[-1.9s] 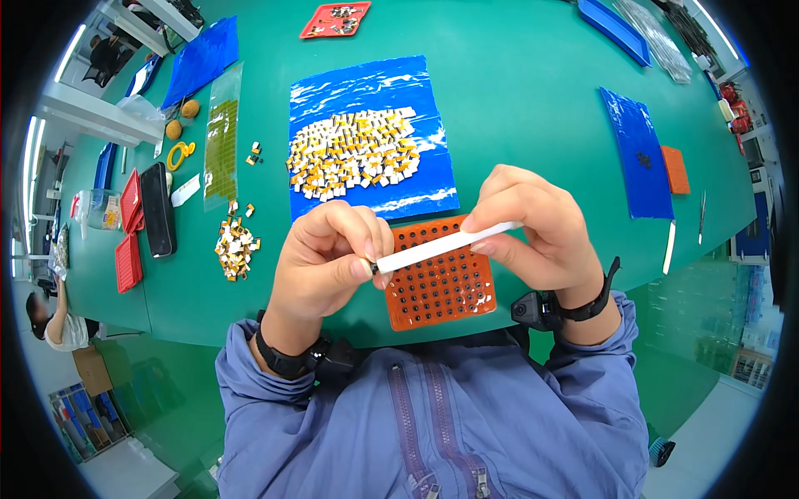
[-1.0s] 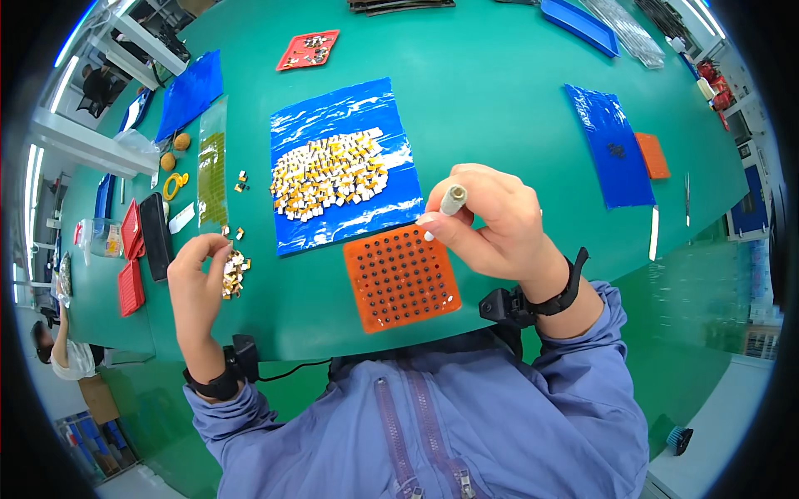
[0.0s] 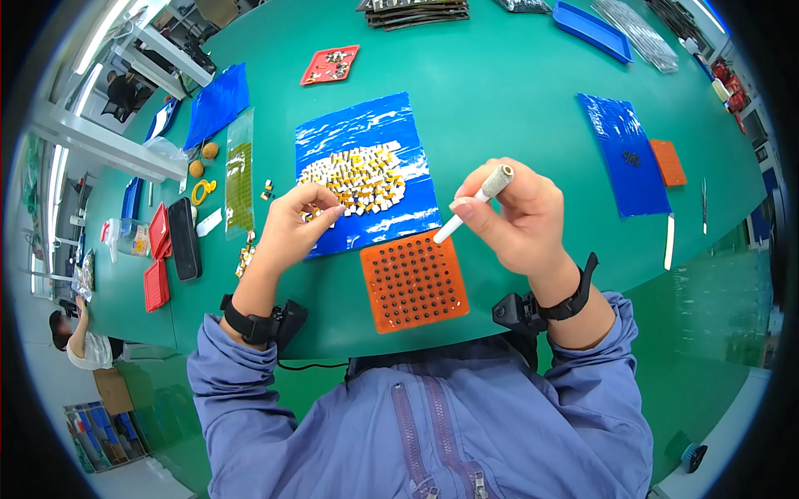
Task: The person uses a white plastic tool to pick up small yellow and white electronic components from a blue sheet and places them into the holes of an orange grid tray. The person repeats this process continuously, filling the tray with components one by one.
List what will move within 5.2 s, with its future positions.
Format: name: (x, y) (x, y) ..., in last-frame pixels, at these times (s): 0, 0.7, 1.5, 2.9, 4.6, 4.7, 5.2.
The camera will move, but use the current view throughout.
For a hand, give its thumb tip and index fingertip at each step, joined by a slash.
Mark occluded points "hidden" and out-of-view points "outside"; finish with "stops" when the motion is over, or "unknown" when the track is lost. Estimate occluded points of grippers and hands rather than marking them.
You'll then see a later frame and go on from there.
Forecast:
white plastic pen-like tool: (473, 205) (452, 205) (424, 239) (416, 258) (443, 230) (440, 230) (469, 212)
small yellow and white component: (342, 207) (346, 213) (354, 271) (356, 281) (250, 249) hidden hidden
left hand: (340, 212)/(333, 209) (338, 216)/(339, 211) (341, 269)/(338, 260) (348, 280)/(343, 271) (248, 251)/(244, 248) (253, 254)/(247, 247) (346, 223)/(341, 213)
right hand: (454, 207)/(471, 206) (451, 209)/(452, 197) (445, 245)/(440, 225) (435, 248)/(436, 236) (427, 240)/(448, 235) (422, 245)/(447, 235) (448, 215)/(466, 213)

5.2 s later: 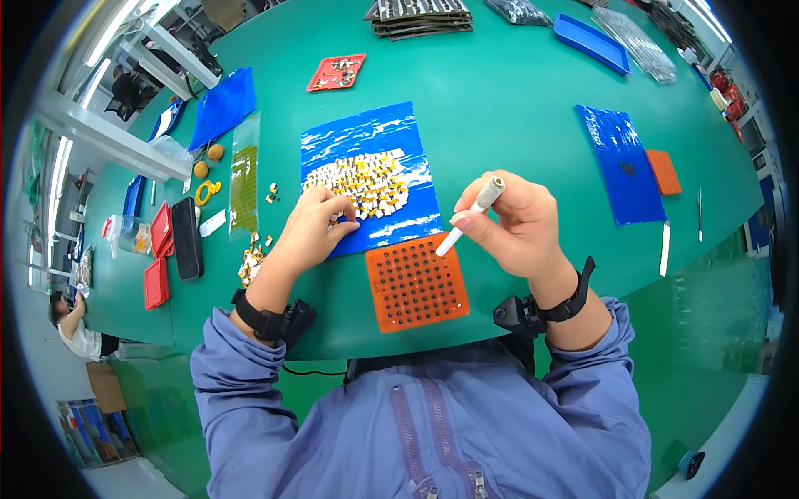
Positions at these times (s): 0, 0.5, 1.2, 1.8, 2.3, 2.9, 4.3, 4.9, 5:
white plastic pen-like tool: (471, 216) (428, 229) (422, 235) (420, 247) (415, 251) (455, 224) (447, 218) (422, 240) (420, 243)
small yellow and white component: (356, 221) (354, 250) (358, 262) (360, 268) (360, 270) (342, 238) hidden hidden hidden
small yellow and white component: hidden hidden hidden hidden hidden hidden (339, 220) (355, 269) (354, 271)
left hand: (349, 227)/(344, 217) (345, 252)/(344, 247) (348, 262)/(347, 257) (354, 266)/(350, 263) (351, 268)/(348, 263) (338, 240)/(333, 239) (336, 228)/(331, 222) (344, 266)/(342, 260) (345, 269)/(342, 262)
right hand: (451, 218)/(468, 216) (449, 233)/(443, 217) (445, 234)/(437, 221) (439, 241)/(438, 231) (439, 246)/(438, 232) (449, 236)/(451, 224) (455, 224)/(456, 212) (442, 243)/(437, 230) (441, 241)/(436, 231)

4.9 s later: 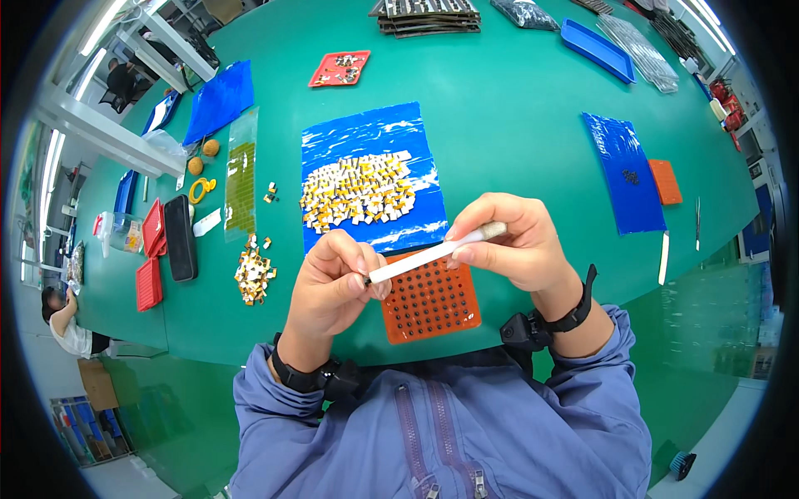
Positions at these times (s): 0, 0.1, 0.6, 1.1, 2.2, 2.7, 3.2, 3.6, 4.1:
white plastic pen-like tool: (438, 252) (435, 254) (433, 266) (434, 267) (434, 270) (433, 271) (426, 274) (428, 277) (492, 240)
small yellow and white component: (367, 281) (366, 283) (368, 292) (370, 294) (372, 294) (370, 293) (371, 297) (369, 295) (320, 245)
left hand: (356, 278)/(353, 271) (357, 281)/(352, 273) (361, 288)/(355, 282) (361, 294)/(355, 288) (365, 293)/(359, 285) (365, 295)/(360, 286) (365, 299)/(360, 290) (363, 294)/(359, 285) (311, 246)/(307, 243)
right hand: (459, 255)/(454, 242) (457, 253)/(452, 242) (449, 264)/(449, 249) (450, 264)/(451, 252) (452, 266)/(450, 254) (453, 266)/(452, 254) (450, 265)/(449, 254) (451, 269)/(451, 265) (472, 244)/(484, 239)

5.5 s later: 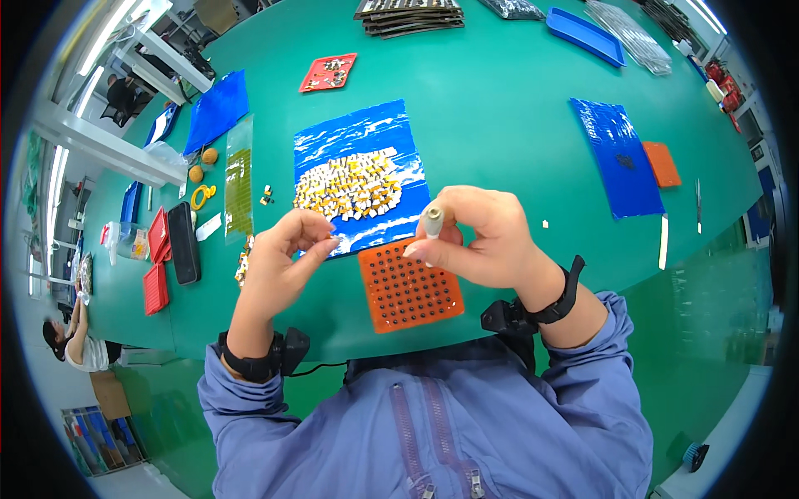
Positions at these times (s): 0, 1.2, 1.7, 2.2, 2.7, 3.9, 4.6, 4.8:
white plastic pen-like tool: (432, 233) (412, 241) (409, 247) (409, 252) (404, 254) (451, 203) (455, 211) (460, 205)
small yellow and white component: (335, 238) (349, 272) (346, 272) (346, 273) (348, 275) (308, 240) hidden hidden
left hand: (332, 242)/(328, 234) (340, 268)/(334, 266) (340, 271)/(336, 267) (341, 272)/(336, 268) (340, 273)/(334, 267) (300, 242)/(296, 236) (304, 234)/(301, 222) (318, 228)/(312, 221)
right hand: (416, 249)/(436, 234) (430, 238)/(425, 229) (426, 242)/(424, 231) (427, 246)/(426, 236) (431, 251)/(426, 241) (431, 210)/(453, 211) (431, 220)/(451, 209) (439, 208)/(457, 205)

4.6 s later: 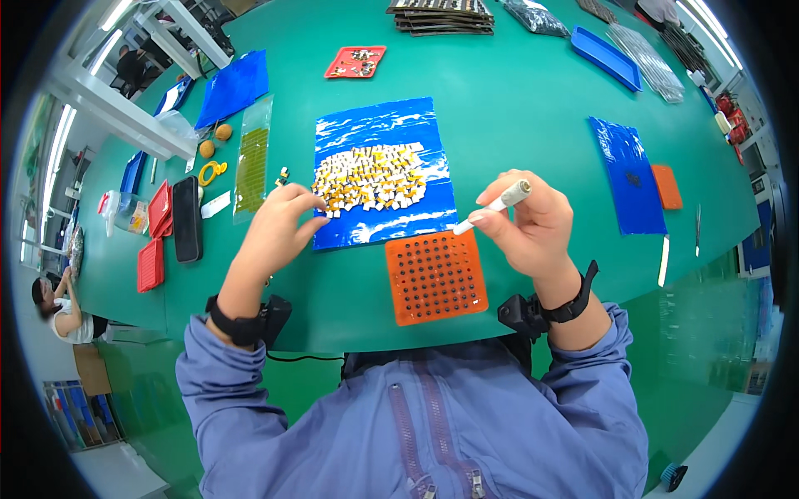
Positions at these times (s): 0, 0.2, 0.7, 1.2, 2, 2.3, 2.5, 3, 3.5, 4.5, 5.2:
white plastic pen-like tool: (491, 210) (495, 204) (450, 232) (447, 235) (441, 245) (436, 247) (437, 247) (457, 237) (469, 237) (492, 221) (458, 228)
small yellow and white component: hidden (339, 212) (364, 239) (378, 255) (381, 266) (383, 264) (379, 264) (374, 242) (385, 234) hidden hidden
small yellow and white component: hidden hidden hidden (323, 211) (323, 211) (323, 211) (323, 211) hidden hidden (320, 220) (389, 243)
left hand: (320, 221)/(318, 208) (334, 216)/(329, 208) (357, 241)/(351, 232) (370, 250)/(367, 244) (374, 260)/(370, 258) (378, 262)/(372, 258) (373, 261)/(369, 259) (367, 238)/(363, 239) (377, 233)/(371, 229) (320, 225)/(315, 216) (376, 243)/(369, 232)
right hand: (467, 216)/(487, 207) (476, 205)/(492, 204) (470, 239)/(469, 221) (466, 239)/(459, 224) (457, 245)/(458, 233) (458, 246)/(456, 234) (458, 246)/(456, 233) (466, 247)/(468, 232) (444, 253)/(467, 243) (471, 229)/(483, 223) (477, 233)/(473, 219)

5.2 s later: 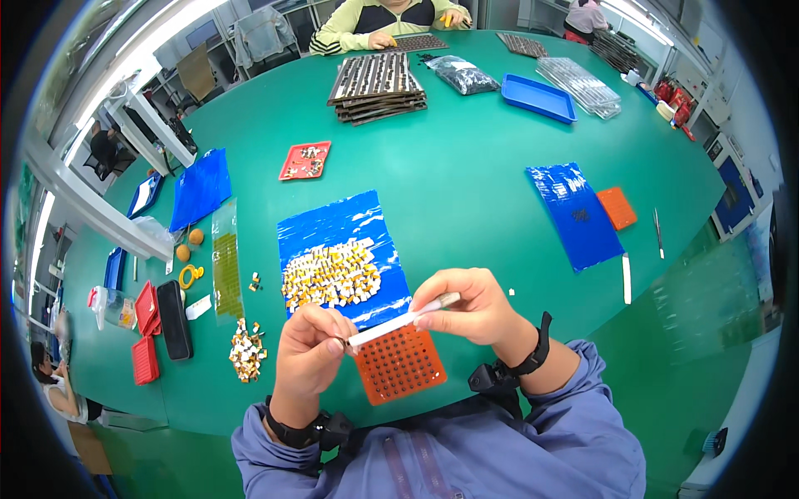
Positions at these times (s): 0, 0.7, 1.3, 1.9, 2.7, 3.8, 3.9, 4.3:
white plastic pen-like tool: (404, 319) (408, 318) (403, 317) (399, 325) (400, 328) (425, 336) (440, 321) (440, 289)
small yellow and white component: (346, 343) (351, 342) (353, 341) (352, 346) (351, 345) (245, 331) hidden hidden
left hand: (337, 343)/(330, 335) (346, 339)/(341, 337) (347, 339)/(344, 336) (345, 344)/(342, 339) (346, 342)/(343, 339) (244, 335)/(239, 328) (258, 337)/(254, 328) (352, 301)/(346, 291)
right hand: (421, 320)/(416, 309) (424, 316)/(419, 308) (419, 312)/(415, 305) (419, 321)/(415, 308) (422, 320)/(417, 313) (408, 353)/(430, 337) (418, 334)/(436, 324) (429, 286)/(440, 286)

